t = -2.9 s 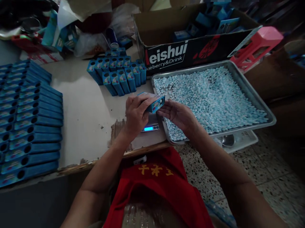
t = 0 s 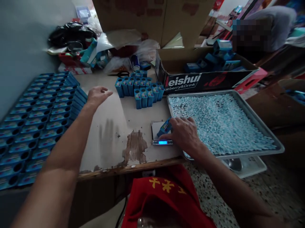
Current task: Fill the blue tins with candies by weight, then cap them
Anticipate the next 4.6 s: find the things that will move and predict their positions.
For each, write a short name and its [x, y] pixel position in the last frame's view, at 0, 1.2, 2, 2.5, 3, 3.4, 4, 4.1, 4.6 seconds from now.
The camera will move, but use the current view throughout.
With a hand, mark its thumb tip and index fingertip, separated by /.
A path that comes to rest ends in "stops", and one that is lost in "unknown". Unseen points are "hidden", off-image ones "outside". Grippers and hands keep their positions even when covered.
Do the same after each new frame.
blue tin: [165, 129] [166, 126] [166, 126] [166, 126] [166, 126] [166, 126] [167, 125] [177, 119] [195, 110]
blue tin: [144, 98] [144, 98] [152, 112] [153, 109] stops
blue tin: [119, 87] hidden [122, 107] [125, 106] stops
bunch of blue tins: [142, 87] [143, 91] [141, 102] [144, 96] stops
handful of blue and white candies: hidden hidden hidden hidden hidden [192, 125] [185, 113] [186, 115] [185, 117]
right hand: [159, 134]/[169, 128] [130, 73]/[137, 74] [124, 96]/[129, 94] [154, 96]/[153, 93] [191, 142]/[183, 133] [191, 127]/[190, 128] [182, 111]/[183, 112] [186, 104]/[182, 111] [189, 104]/[186, 107]

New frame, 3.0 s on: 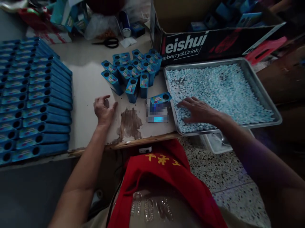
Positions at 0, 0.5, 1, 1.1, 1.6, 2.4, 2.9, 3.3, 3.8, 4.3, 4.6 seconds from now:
blue tin: [160, 101] [160, 101] [159, 101] [169, 93] [189, 81] [184, 82] [163, 89] [159, 100] stops
handful of blue and white candies: hidden [186, 101] [180, 86] [180, 89] [180, 93] [180, 92] [179, 91] [187, 88] [190, 91] [187, 93] [186, 93]
left hand: [117, 104]/[109, 98] [116, 102]/[109, 99] [159, 104]/[153, 95] [165, 98]/[162, 88] [182, 81]/[190, 81] [178, 82]/[186, 81] [161, 95]/[153, 85] [158, 106]/[147, 93] [142, 107]/[137, 101] stops
right hand: [185, 118]/[177, 110] [185, 104]/[184, 104] [176, 84]/[177, 85] [181, 74]/[176, 84] [185, 77]/[181, 81] [184, 81]/[180, 83] [181, 85]/[179, 83] [187, 82]/[187, 79] [185, 82]/[191, 85] [182, 84]/[183, 84] [180, 84]/[182, 86]

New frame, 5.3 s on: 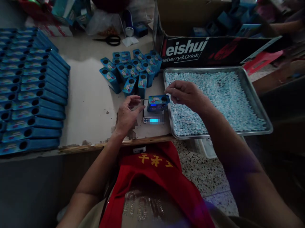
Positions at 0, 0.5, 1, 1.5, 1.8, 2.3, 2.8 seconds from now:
handful of blue and white candies: [171, 95] [177, 95] [180, 97] [167, 95] hidden hidden hidden
left hand: [144, 108]/[140, 100] [136, 109]/[131, 101] [136, 112]/[129, 104] [138, 112]/[130, 103] [144, 107]/[138, 100] [144, 109]/[136, 100] [159, 109]/[155, 95]
right hand: [163, 93]/[167, 96] [170, 83]/[174, 89] [172, 90]/[172, 89] [158, 94]/[164, 97] [173, 82]/[178, 90] [150, 83]/[144, 77] [145, 81]/[146, 80]

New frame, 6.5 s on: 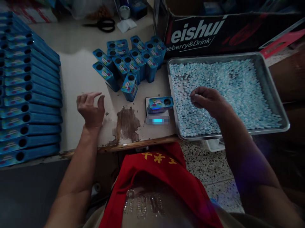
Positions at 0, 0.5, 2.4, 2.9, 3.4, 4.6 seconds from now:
blue tin: [160, 104] [160, 104] [27, 29] hidden hidden hidden
blue tin: [106, 75] [106, 75] [106, 75] [106, 75] [93, 83] [160, 102]
left hand: [104, 95]/[101, 95] [112, 98]/[111, 98] [28, 17]/[18, 5] [95, 90]/[88, 63] [101, 85]/[87, 78] [129, 110]/[127, 105]
right hand: [189, 100]/[191, 98] [166, 99]/[169, 98] unknown

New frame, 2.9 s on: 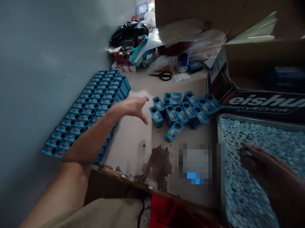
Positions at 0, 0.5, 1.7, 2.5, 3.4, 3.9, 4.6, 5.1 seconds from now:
blue tin: [156, 117] [149, 118] [211, 162] [211, 162] [209, 160] [207, 159] [206, 150] [261, 163]
handful of blue and white candies: hidden hidden hidden hidden hidden hidden [246, 161] outside
left hand: [147, 120]/[149, 99] [153, 118]/[145, 111] [173, 154]/[173, 148] [154, 126]/[154, 125] [153, 125]/[153, 126] [153, 125]/[152, 126] [207, 158]/[204, 141] [256, 172]/[263, 155]

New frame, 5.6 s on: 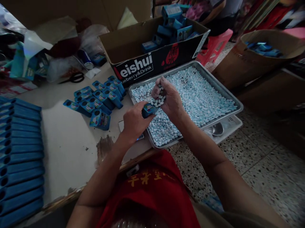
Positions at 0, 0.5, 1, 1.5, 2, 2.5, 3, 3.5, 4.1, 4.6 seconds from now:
blue tin: [149, 110] [143, 106] [147, 107] [127, 126] stops
handful of blue and white candies: [159, 99] [167, 95] [170, 96] [165, 99] [166, 99] [165, 100] [163, 101] [143, 110] [129, 122] [145, 107]
left hand: [153, 115]/[149, 104] [150, 112]/[144, 102] [152, 113]/[145, 103] [132, 128]/[124, 121] [77, 136]/[75, 137] [88, 132]/[84, 131] [89, 132]/[86, 131] stops
right hand: [147, 79]/[144, 83] [165, 86]/[168, 88] [165, 90]/[169, 89] [158, 95]/[161, 91] [162, 96]/[163, 90] [158, 96]/[162, 94] [159, 96]/[158, 95] [137, 107]/[139, 108] [123, 123]/[126, 122] [135, 100]/[138, 101]

